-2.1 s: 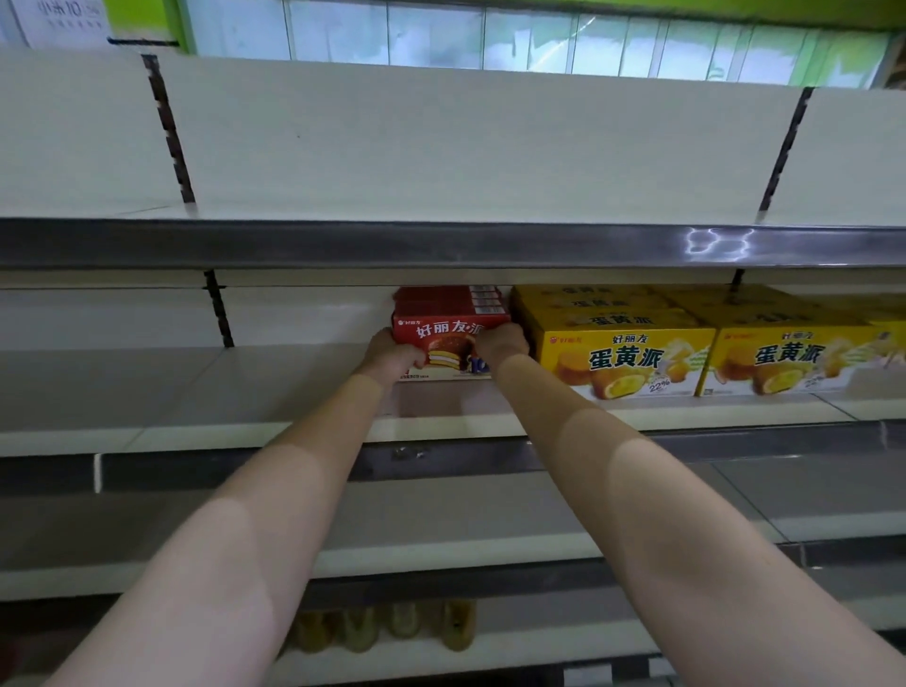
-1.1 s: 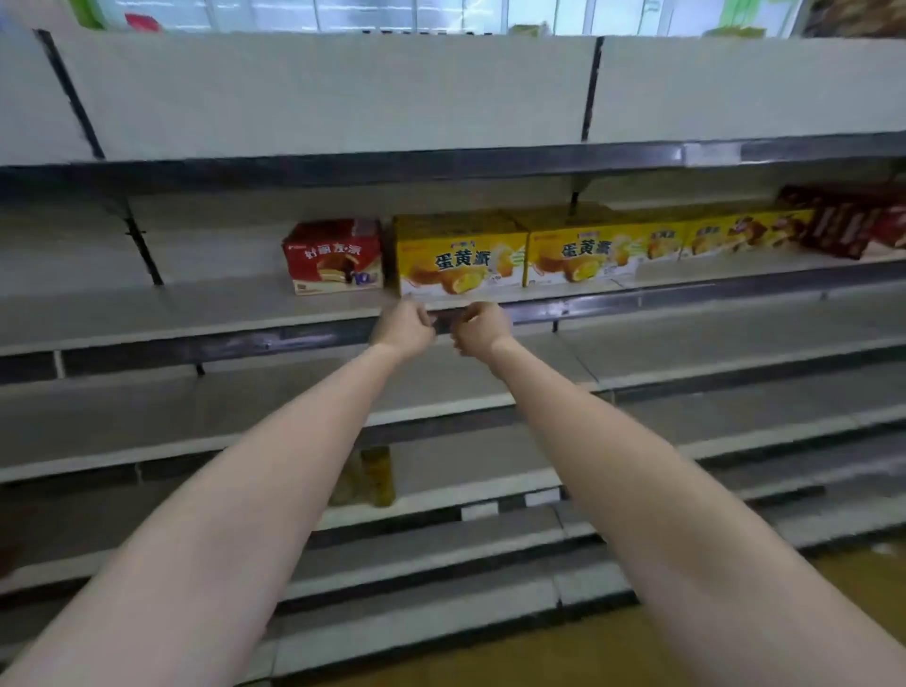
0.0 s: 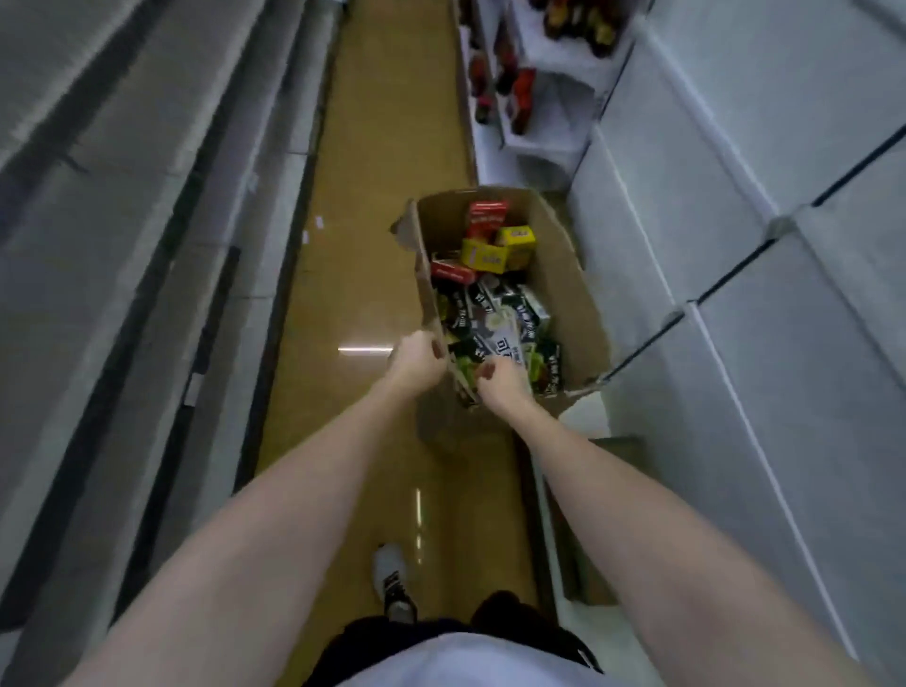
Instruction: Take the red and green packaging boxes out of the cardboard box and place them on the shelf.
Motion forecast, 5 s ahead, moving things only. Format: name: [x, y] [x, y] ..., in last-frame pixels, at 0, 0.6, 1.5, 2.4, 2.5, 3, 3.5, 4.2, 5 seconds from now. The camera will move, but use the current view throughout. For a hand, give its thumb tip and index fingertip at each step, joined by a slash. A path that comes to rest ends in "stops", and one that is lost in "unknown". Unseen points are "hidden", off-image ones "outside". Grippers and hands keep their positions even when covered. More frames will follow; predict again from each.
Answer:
dark green Orion pie box: hidden [496, 352] [490, 377] [507, 352] [506, 353] [505, 354] [502, 356] [413, 291] outside
dark green Orion pie box: hidden hidden hidden hidden hidden [542, 369] [544, 352] [464, 265] outside
left hand: [446, 362]/[443, 363] [491, 303]/[492, 299] [484, 340]/[474, 323] [534, 313]/[522, 301] [535, 313]/[522, 301] [531, 315]/[522, 302] [523, 319]/[513, 305] [399, 268]/[371, 274] outside
right hand: [481, 379]/[478, 378] [518, 329]/[518, 320] [500, 315]/[501, 306] [539, 340]/[534, 341] [539, 340]/[532, 339] [537, 345]/[527, 337] [546, 334]/[540, 339] [451, 245]/[469, 238] outside

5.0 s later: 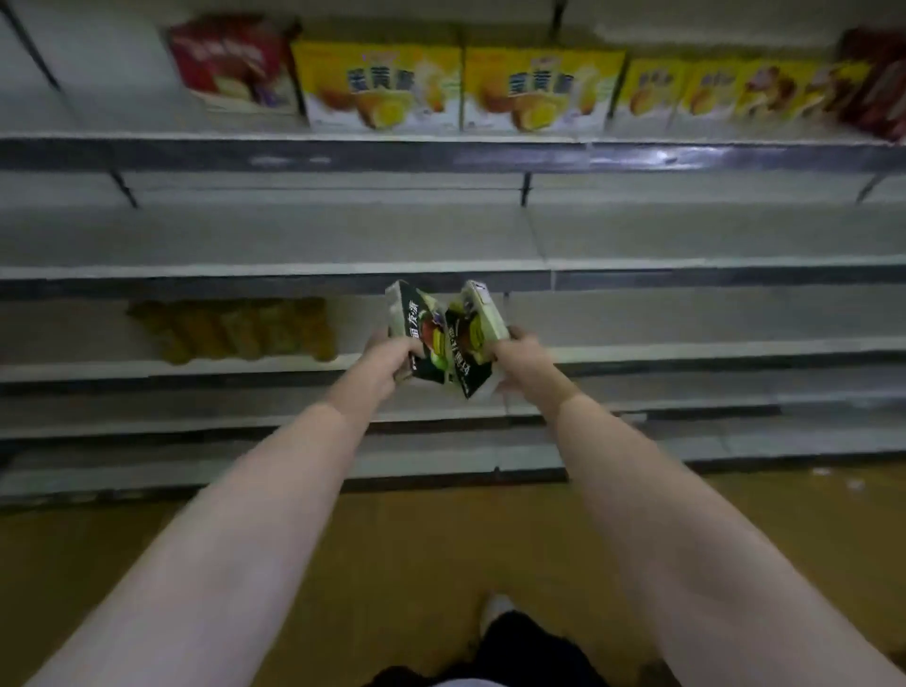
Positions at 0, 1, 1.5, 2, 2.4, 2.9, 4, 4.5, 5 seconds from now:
dark green Orion pie box: [420, 333] [52, 197] [17, 196] outside outside [26, 67] [54, 58] [40, 59] [33, 12]
dark green Orion pie box: [474, 337] [177, 207] [120, 200] [47, 54] [58, 70] [70, 43] [88, 57] [68, 59] [42, 51]
left hand: [424, 359]/[415, 341] [38, 198]/[44, 194] [15, 201]/[2, 180] outside outside [15, 36]/outside [8, 17]/[3, 9] [13, 30]/outside outside/[10, 42]
right hand: [485, 356]/[491, 339] [228, 203]/[219, 199] [168, 211]/[165, 206] [109, 92]/[106, 84] [100, 68]/[108, 82] [98, 60]/[100, 62] [118, 84]/[137, 82] [100, 61]/[95, 21] [64, 55]/[136, 38]

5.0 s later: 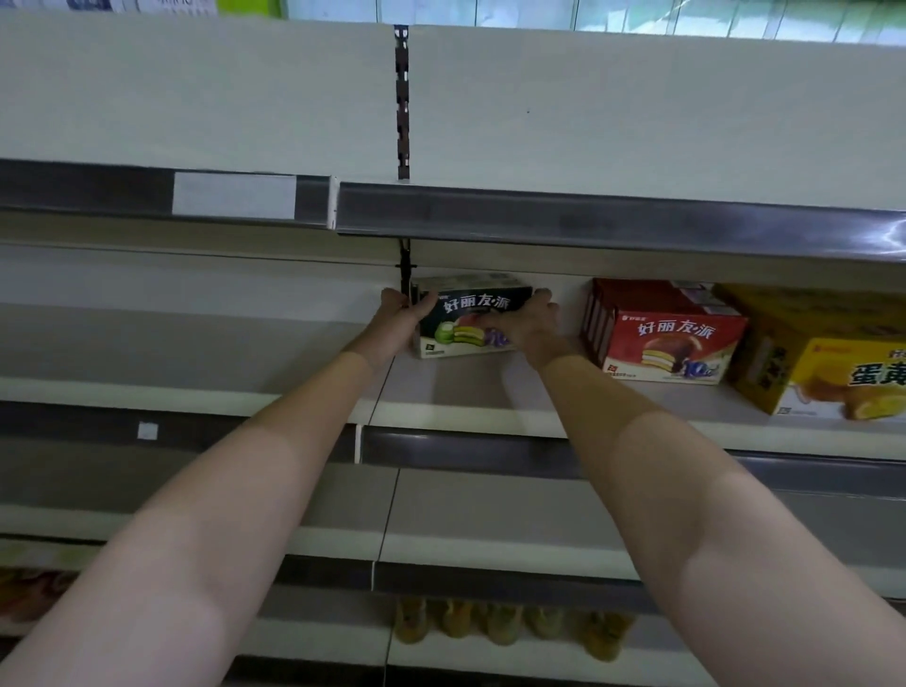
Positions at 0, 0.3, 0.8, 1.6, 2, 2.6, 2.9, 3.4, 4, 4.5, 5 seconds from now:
dark green Orion pie box: [460, 282] [468, 279] [527, 272] [519, 276] [518, 277] hidden hidden hidden hidden hidden hidden
dark green Orion pie box: [473, 322] [470, 320] [525, 316] stops
left hand: [442, 292]/[417, 303] [435, 332]/[426, 306] [509, 313]/[499, 304] [479, 323]/[469, 308] [473, 320]/[462, 329] [527, 344]/[537, 351] [689, 401]/[709, 407] outside unknown
right hand: [473, 319]/[530, 299] [490, 326]/[524, 301] [545, 308]/[583, 298] [550, 318]/[576, 296] [547, 325]/[558, 330] [585, 343]/[581, 349] [767, 428]/[757, 428] outside unknown

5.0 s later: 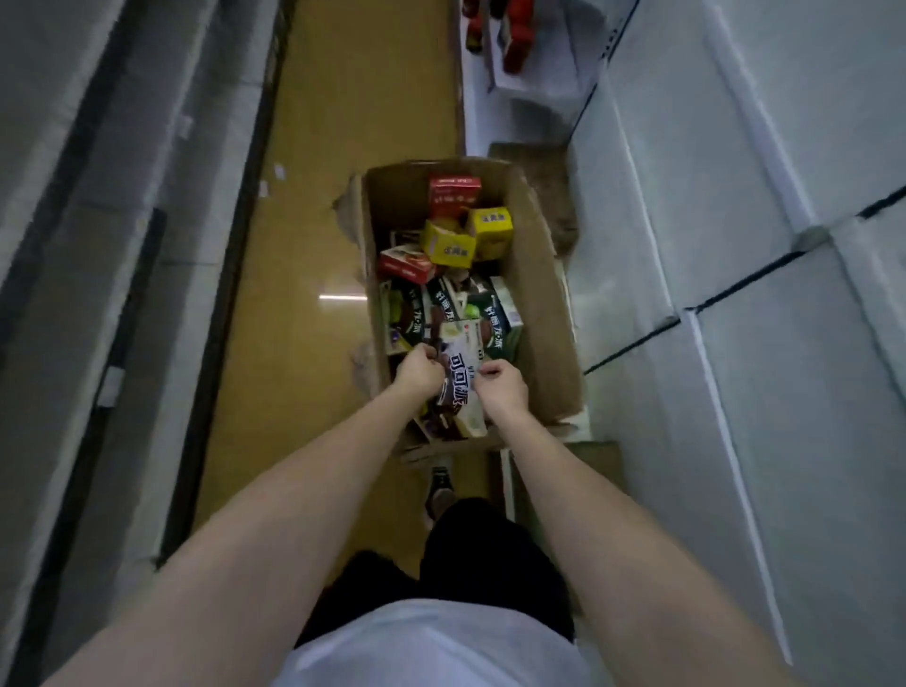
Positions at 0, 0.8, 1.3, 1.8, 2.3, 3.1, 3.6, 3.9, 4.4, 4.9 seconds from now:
white and brown cocoa pie box: [459, 377] [458, 373] [443, 294] [184, 446] outside hidden hidden hidden hidden hidden
left hand: [434, 362]/[433, 354] [450, 340]/[430, 347] [413, 269]/[397, 276] [78, 458]/[74, 469] unknown
right hand: [480, 376]/[478, 371] [468, 342]/[479, 346] [447, 248]/[448, 251] [140, 393]/[150, 362] outside unknown

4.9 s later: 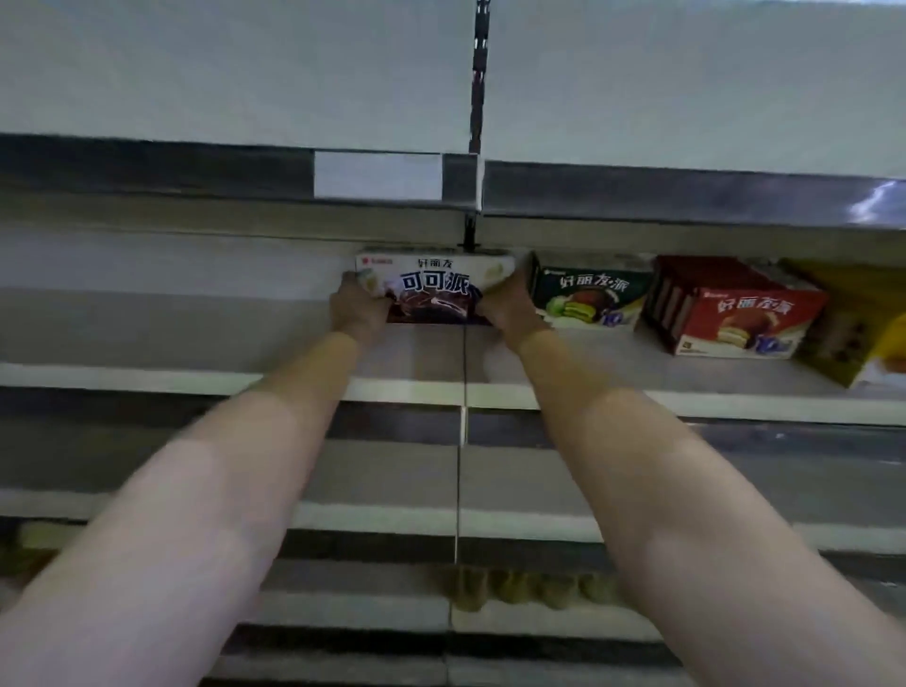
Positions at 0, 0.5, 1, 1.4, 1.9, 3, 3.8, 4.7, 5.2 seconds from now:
left hand: [390, 292]/[365, 282] [392, 308]/[387, 296] [452, 321]/[462, 323] [678, 372]/[690, 377] outside unknown
right hand: [479, 303]/[491, 274] [472, 308]/[478, 301] [511, 316]/[507, 320] [747, 370]/[731, 366] outside unknown

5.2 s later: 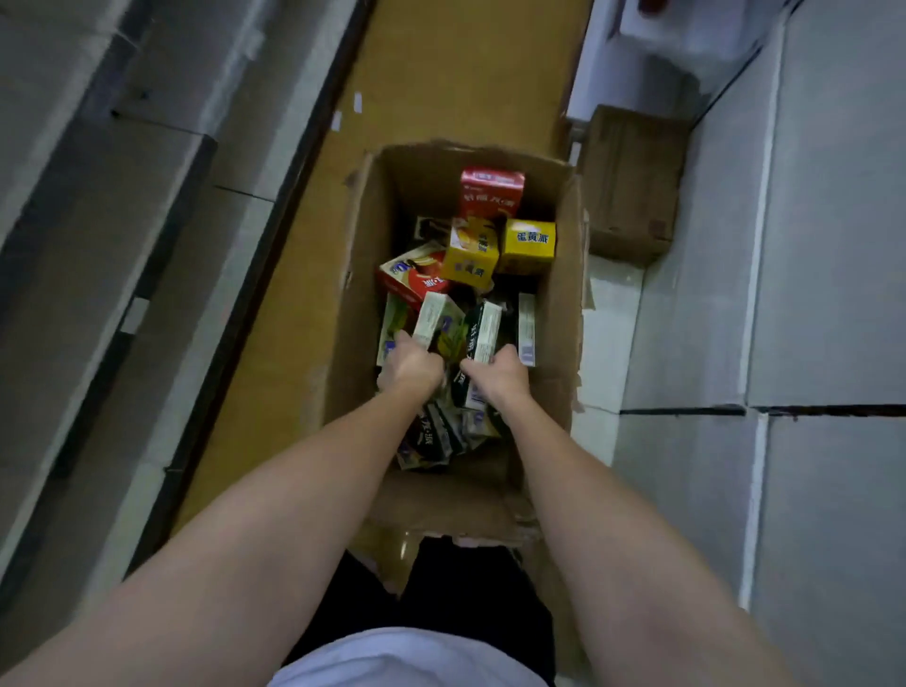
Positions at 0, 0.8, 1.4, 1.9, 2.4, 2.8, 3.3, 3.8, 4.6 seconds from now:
dark green Orion pie box: [439, 329] outside hidden hidden hidden hidden hidden hidden hidden
dark green Orion pie box: [480, 347] outside hidden hidden hidden hidden hidden hidden hidden
left hand: [425, 358]/[407, 345] outside unknown
right hand: [465, 361]/[489, 357] outside unknown

